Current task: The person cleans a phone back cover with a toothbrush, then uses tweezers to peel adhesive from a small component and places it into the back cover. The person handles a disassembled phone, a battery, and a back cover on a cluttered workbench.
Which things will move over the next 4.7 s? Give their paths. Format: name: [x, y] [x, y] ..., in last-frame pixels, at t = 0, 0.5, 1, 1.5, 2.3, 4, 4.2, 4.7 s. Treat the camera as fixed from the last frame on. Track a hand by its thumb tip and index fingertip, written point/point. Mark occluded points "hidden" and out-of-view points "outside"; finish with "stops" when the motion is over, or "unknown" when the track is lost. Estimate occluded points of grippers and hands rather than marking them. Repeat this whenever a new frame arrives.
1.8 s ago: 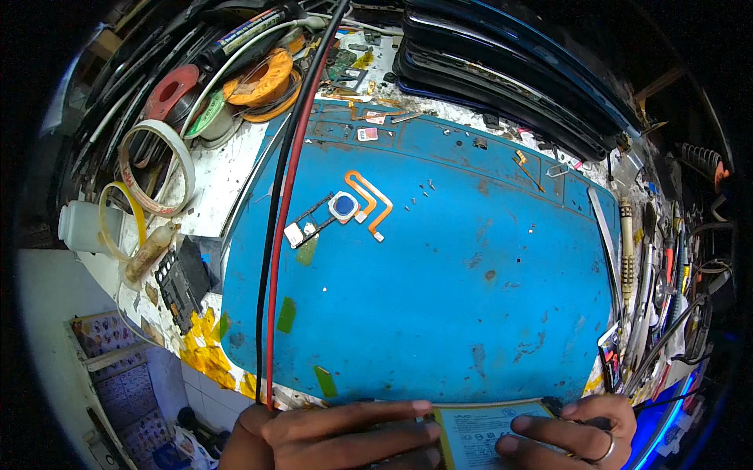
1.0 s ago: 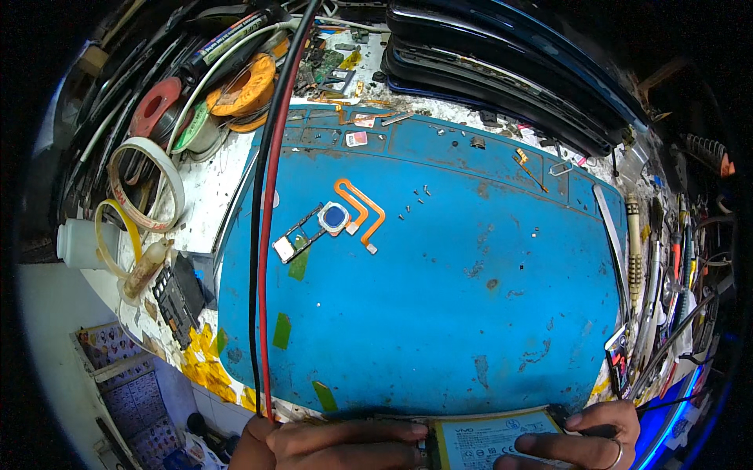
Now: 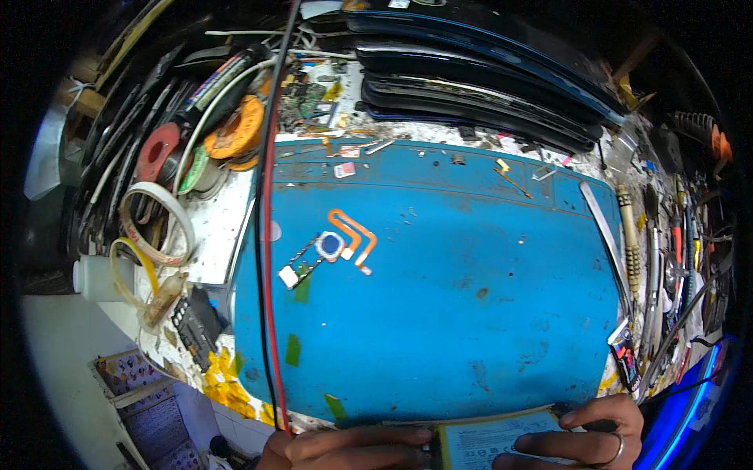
opened phone body with yellow-edged battery: [467, 446] [467, 447] [467, 450] [468, 441] [469, 428] [455, 414] [477, 406] [473, 362]
black phone back cover: hidden hidden hidden hidden hidden [460, 438] [484, 431] [462, 402]
left hand: outside outside outside [420, 458]/[352, 451] [429, 427]/[457, 457] [433, 414]/[438, 454] [435, 413]/[433, 455] [410, 388]/[385, 367]
right hand: outside outside outside [498, 465]/outside [492, 436]/[495, 452] [495, 425]/[498, 434] [524, 412]/[534, 416] [511, 383]/[515, 379]

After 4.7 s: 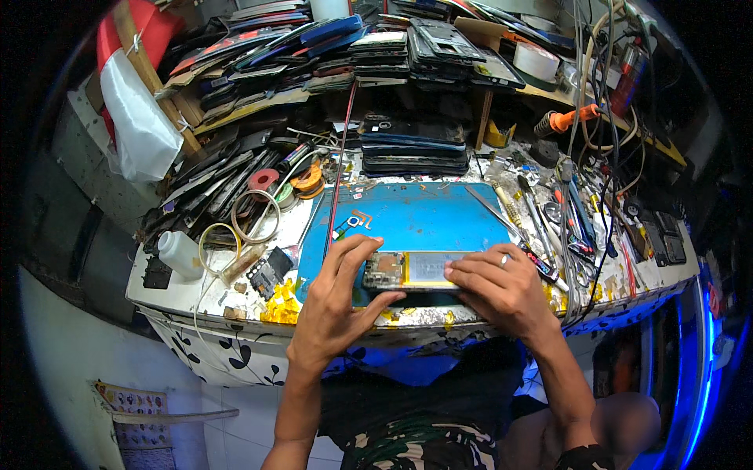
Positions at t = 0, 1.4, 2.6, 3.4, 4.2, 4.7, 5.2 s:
black phone back cover: [426, 293] [423, 194] [447, 407] [455, 434] [436, 347] [455, 329] [504, 318]
white and red toothbrush: hidden hidden hidden hidden hidden [551, 180] [558, 328]
small silver camera lens frame: hidden hidden [408, 395] hidden [395, 390] [417, 374] [455, 358]
left hand: [397, 297]/[378, 240] [375, 312]/[321, 231] [409, 404]/[439, 389] [429, 424]/[437, 390] [386, 353]/[388, 326] [410, 336]/[412, 308] [459, 326]/[473, 296]
right hand: [457, 290]/[451, 272] [481, 225]/[482, 215] [463, 378]/[471, 358] [462, 414]/[461, 399] [550, 235]/[553, 223] [564, 214]/[568, 203] [563, 344]/[565, 329]

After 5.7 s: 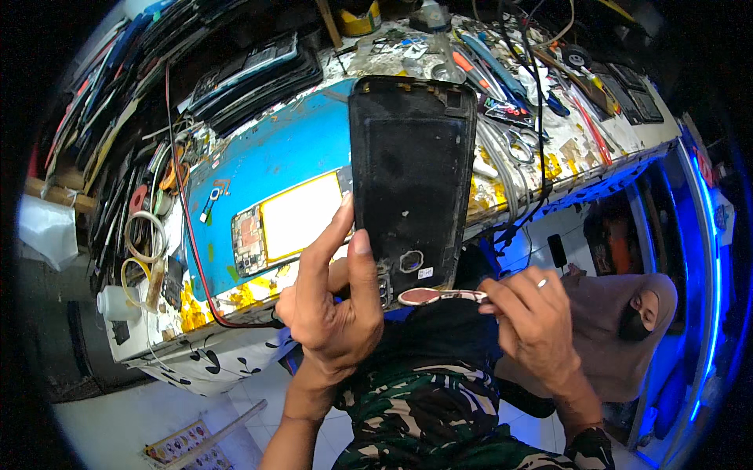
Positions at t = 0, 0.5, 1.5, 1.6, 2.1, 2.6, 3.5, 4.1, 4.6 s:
black phone back cover: [409, 188] [357, 180] [386, 187] [379, 187] [305, 219] [256, 209] [365, 174] [365, 175] [368, 181]
white and red toothbrush: [473, 296] [469, 277] [394, 282] [374, 288] [473, 105] [408, 97] [454, 303] [450, 307] [495, 260]
small silver camera lens frame: [385, 283] [362, 271] [379, 288] [384, 268] [408, 161] [330, 145] stops
left hand: [349, 238]/[327, 199] [319, 228]/[305, 201] [350, 235]/[330, 210] [347, 232]/[323, 204] [271, 257]/[258, 232] [233, 274]/[208, 257] [329, 265]/[292, 235] [330, 252]/[293, 224] [337, 259]/[302, 229]
right hand: [489, 307]/[485, 289] [488, 286]/[489, 270] [393, 314]/[399, 272] [386, 316]/[387, 275] [422, 164]/[433, 159] [436, 148]/[428, 128] [500, 288]/[489, 270] [466, 309]/[465, 297] [495, 273]/[505, 261]

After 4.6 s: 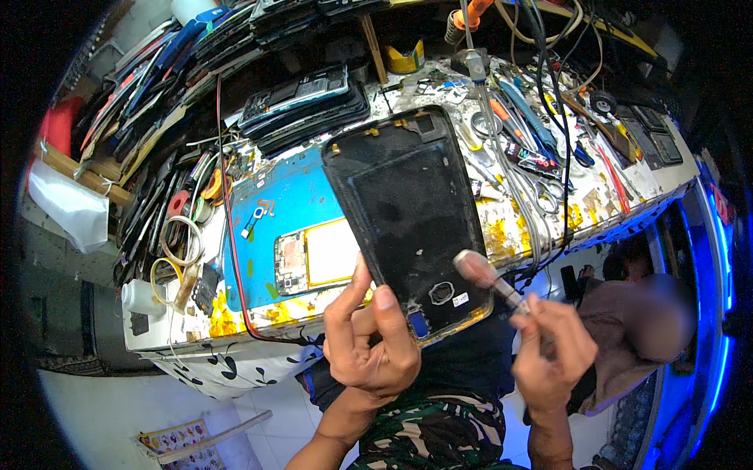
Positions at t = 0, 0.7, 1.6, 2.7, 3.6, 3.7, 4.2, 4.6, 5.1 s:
black phone back cover: [412, 223] [491, 279] [469, 296] [469, 344] [456, 341] [486, 360] [479, 359] [468, 339] [458, 319]
white and red toothbrush: [515, 301] [555, 303] [559, 301] [569, 277] [574, 298] [573, 291] [587, 352] [588, 311] [500, 380]
left hand: [378, 291]/[349, 260] [414, 309]/[432, 273] [415, 314]/[424, 278] [406, 352]/[419, 318] [406, 356]/[413, 322] [430, 367]/[444, 335] [422, 365]/[431, 334] [417, 354]/[424, 313] [406, 335]/[406, 294]
right hand: [514, 313]/[524, 302] [581, 291]/[579, 274] [572, 284]/[571, 263] [600, 274]/[592, 257] [593, 298]/[587, 279] [593, 299]/[586, 276] [594, 332]/[597, 313] [592, 309]/[594, 290] [532, 372]/[522, 360]

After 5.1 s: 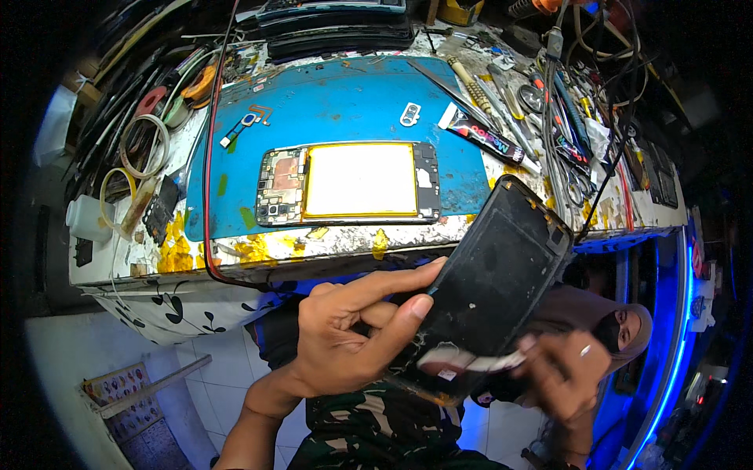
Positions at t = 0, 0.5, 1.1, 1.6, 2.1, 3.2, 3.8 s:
black phone back cover: [485, 291] [480, 287] [470, 310] [474, 346] [482, 352] [469, 369] [468, 364]
white and red toothbrush: [494, 363] [515, 329] [523, 305] [556, 265] [527, 284] [585, 269] [599, 256]
left hand: [419, 301]/[428, 250] [414, 300]/[421, 244] [407, 320]/[425, 273] [410, 337]/[434, 296] [419, 337]/[439, 306] [393, 351]/[419, 316] [380, 355]/[404, 322]
right hand: [527, 359]/[523, 346] [527, 341]/[537, 332] [563, 287]/[560, 276] [588, 242]/[588, 220] [568, 259]/[562, 235] [609, 268]/[611, 243] [613, 263]/[615, 245]

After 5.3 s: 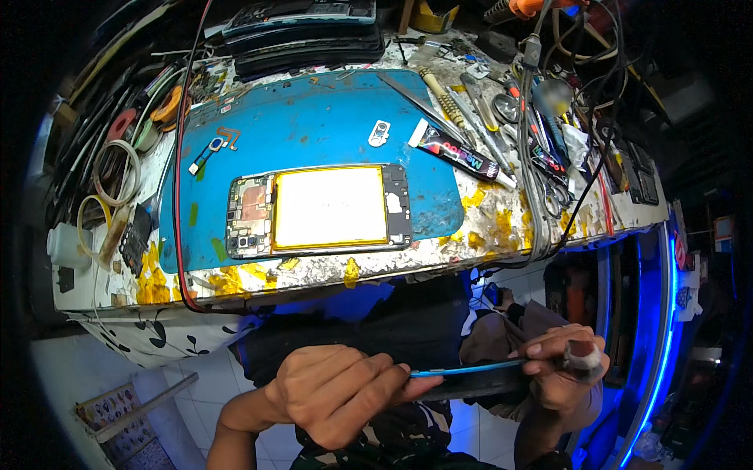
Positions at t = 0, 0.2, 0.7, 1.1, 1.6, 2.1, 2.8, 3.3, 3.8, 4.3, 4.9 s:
black phone back cover: [471, 378] [435, 371] [444, 358] [453, 365] [476, 380] [467, 374] [425, 326] [443, 224] [553, 218] [516, 173] [479, 143]
white and red toothbrush: [579, 358] [494, 335] [464, 280] [557, 254] [558, 306] [588, 299] [548, 324] [530, 319] [538, 329] [555, 317] [486, 315]
left hand: [420, 375]/[399, 365] [382, 363]/[371, 350] [379, 349]/[396, 321] [403, 351]/[425, 321] [422, 361]/[449, 336] [414, 356]/[442, 325] [383, 306]/[387, 272] [399, 230]/[394, 192] [492, 235]/[490, 179] [450, 208]/[439, 142] [404, 194]/[381, 123]
right hand: [500, 363]/[525, 349] [479, 363]/[491, 344] [468, 330]/[464, 311] [558, 292]/[553, 268] [572, 299]/[568, 290] [610, 279]/[606, 267] [574, 327]/[576, 312] [533, 345]/[536, 323] [559, 342]/[572, 335] [557, 338]/[562, 325] [508, 346]/[516, 334]

